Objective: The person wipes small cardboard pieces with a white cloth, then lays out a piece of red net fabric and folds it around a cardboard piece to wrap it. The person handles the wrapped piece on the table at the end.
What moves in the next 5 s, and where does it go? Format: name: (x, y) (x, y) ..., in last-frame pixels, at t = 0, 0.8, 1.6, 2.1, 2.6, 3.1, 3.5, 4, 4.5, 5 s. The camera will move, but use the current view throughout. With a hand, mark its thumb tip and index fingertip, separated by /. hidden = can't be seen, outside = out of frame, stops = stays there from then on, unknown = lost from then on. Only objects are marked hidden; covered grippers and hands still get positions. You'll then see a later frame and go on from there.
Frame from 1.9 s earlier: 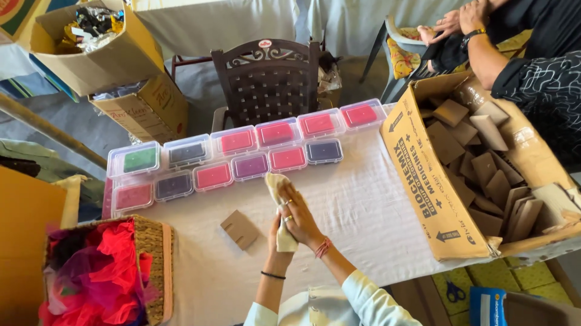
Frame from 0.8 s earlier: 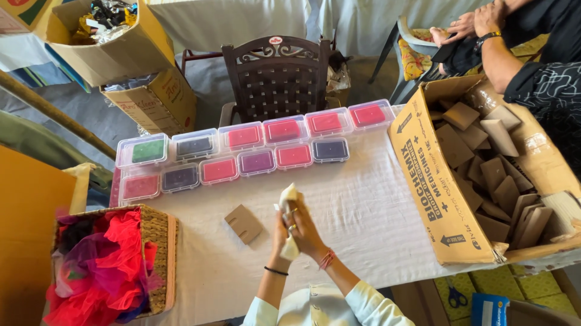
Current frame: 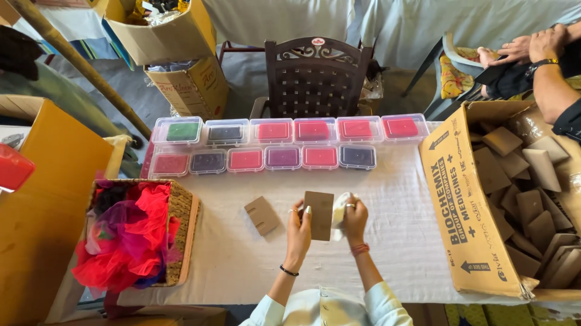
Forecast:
brown cardboard piece: (318, 216) (318, 218) (322, 229) hidden hidden hidden hidden (308, 223) (304, 216) (305, 207)
white cloth: (340, 216) (327, 207) (326, 210) (321, 205) (314, 207) (307, 205) (310, 209) (311, 197) (314, 203) (318, 211)
left hand: (311, 211)/(309, 201) (313, 208)/(323, 201) (313, 212)/(326, 211) (308, 211)/(321, 209) (294, 207)/(313, 203) (286, 207)/(308, 204) (286, 205)/(309, 202) (301, 209)/(311, 206) (295, 209)/(299, 206) (295, 206)/(294, 199)
right hand: (349, 196)/(345, 199) (319, 215)/(324, 199) (329, 202)/(337, 182) (319, 224)/(315, 210) (310, 228)/(304, 208) (311, 230)/(303, 207) (307, 231)/(300, 209) (320, 224)/(314, 200) (320, 219)/(321, 202) (322, 225)/(322, 203)

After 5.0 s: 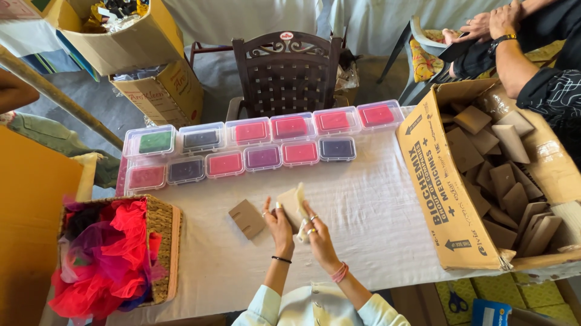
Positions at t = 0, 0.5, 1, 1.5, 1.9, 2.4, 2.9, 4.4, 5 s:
brown cardboard piece: (290, 207) (300, 222) (310, 233) (313, 223) (292, 208) (300, 219) hidden (298, 225) (306, 220)
white cloth: (301, 210) (301, 204) (296, 205) (321, 195) (304, 204) (305, 206) (293, 202) (296, 197) (306, 190)
left hand: (279, 207)/(278, 200) (292, 209)/(303, 202) (296, 212)/(306, 221) (304, 213)/(307, 216) (280, 202)/(282, 199) (296, 209)/(291, 196) (287, 209)/(304, 202) (287, 211)/(292, 208) (300, 212)/(305, 206)
right hand: (306, 224)/(305, 202) (306, 213)/(305, 195) (306, 201)/(304, 197) (332, 193)/(326, 199) (309, 222)/(310, 198) (309, 217)/(307, 202) (299, 224)/(290, 207) (301, 217)/(304, 195) (314, 212)/(317, 194)

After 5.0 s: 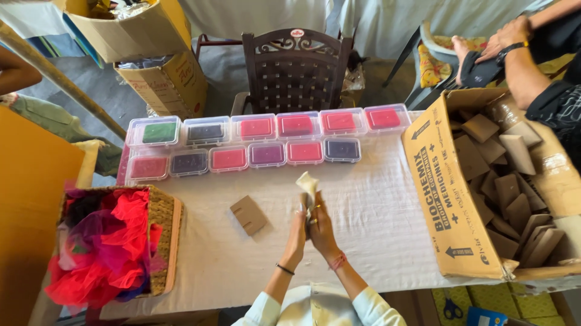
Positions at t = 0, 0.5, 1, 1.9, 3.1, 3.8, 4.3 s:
brown cardboard piece: (306, 217) (301, 220) (300, 219) (303, 205) (290, 212) (316, 207) (311, 213)
brown cardboard piece: (248, 216) (248, 216) (248, 216) (248, 216) (248, 216) (250, 209) (273, 210)
white cloth: (308, 187) (305, 194) (305, 192) (315, 193) (344, 210) (350, 209) (350, 209)
left hand: (300, 209)/(306, 203) (293, 207)/(304, 200) (288, 208)/(300, 201) (293, 207)/(305, 202) (274, 210)/(292, 205) (263, 217)/(232, 216) (271, 217)/(267, 215)
right hand: (315, 210)/(318, 192) (306, 219)/(302, 202) (302, 218)/(301, 198) (314, 214)/(314, 194) (328, 213)/(333, 200) (332, 205)/(309, 206) (316, 215)/(311, 212)

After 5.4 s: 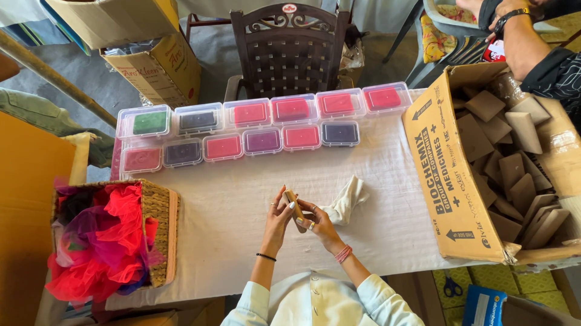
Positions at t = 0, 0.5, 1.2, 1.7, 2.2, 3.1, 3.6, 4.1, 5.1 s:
brown cardboard piece: (297, 211) (297, 211) (295, 211) (293, 211) (292, 209) (285, 203) (294, 223) (294, 217) (298, 223)
white cloth: (346, 202) (346, 202) (346, 202) (346, 202) (324, 197) (296, 206) (316, 230) (327, 206) (307, 198)
left hand: (292, 205)/(284, 187) (293, 206)/(286, 188) (283, 204)/(278, 190) (287, 208)/(285, 197) (296, 217)/(282, 194) (289, 208)/(278, 190) (271, 203)/(297, 216) (280, 206)/(304, 213) (287, 209)/(305, 208)
right hand: (299, 220)/(297, 202) (298, 221)/(297, 201) (299, 223)/(296, 205) (303, 217)/(302, 203) (332, 201)/(329, 192) (301, 217)/(296, 197) (307, 217)/(304, 203) (340, 195)/(339, 187) (313, 214)/(303, 197)

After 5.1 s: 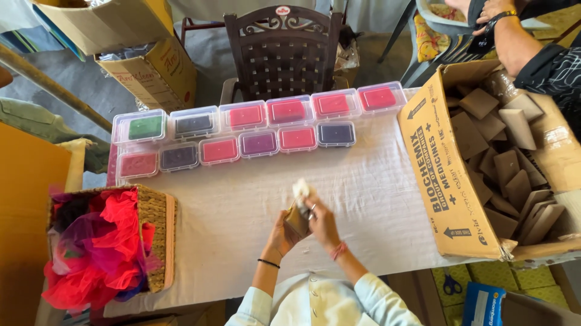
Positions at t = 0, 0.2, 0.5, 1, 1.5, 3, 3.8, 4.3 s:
brown cardboard piece: (296, 222) (291, 217) (286, 199) (278, 198) (281, 199) (274, 204) stops
white cloth: (302, 196) (289, 204) (328, 196) (334, 199) (336, 202) (336, 207) stops
red net fabric piece: hidden hidden hidden hidden hidden hidden (113, 225) (224, 244)
left hand: (285, 208)/(303, 207) (280, 207)/(297, 206) (287, 206)/(276, 198) (288, 209)/(267, 192) (291, 212)/(267, 191) (85, 275)/(73, 273) (113, 213)/(105, 215) (191, 254)/(200, 244)
right hand: (311, 212)/(299, 196) (305, 222)/(294, 208) (337, 206)/(331, 195) (344, 210)/(338, 201) (345, 211)/(341, 202) (331, 252)/(349, 244) (334, 264)/(343, 244) (324, 262)/(332, 234)

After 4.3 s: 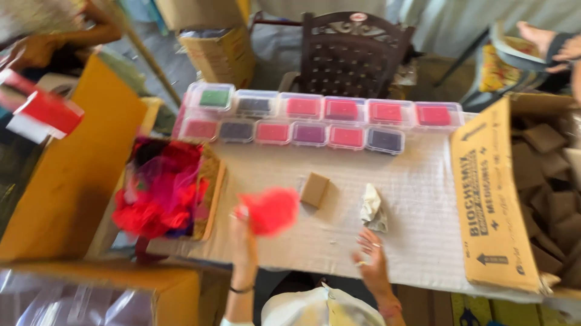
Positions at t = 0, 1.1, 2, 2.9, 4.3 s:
brown cardboard piece: (314, 190) (314, 190) (314, 190) (314, 190) (345, 217)
red net fabric piece: (270, 211) (328, 228) (308, 203) (301, 190) (309, 206)
left hand: (241, 212)/(248, 206) (294, 216)/(306, 214) (291, 218)/(290, 220) (285, 200)/(292, 193) (326, 237)/(326, 225)
right hand: (352, 253)/(365, 230) (359, 211)/(350, 209) (345, 222)/(347, 217) (333, 219)/(333, 216) (338, 236)/(356, 208)

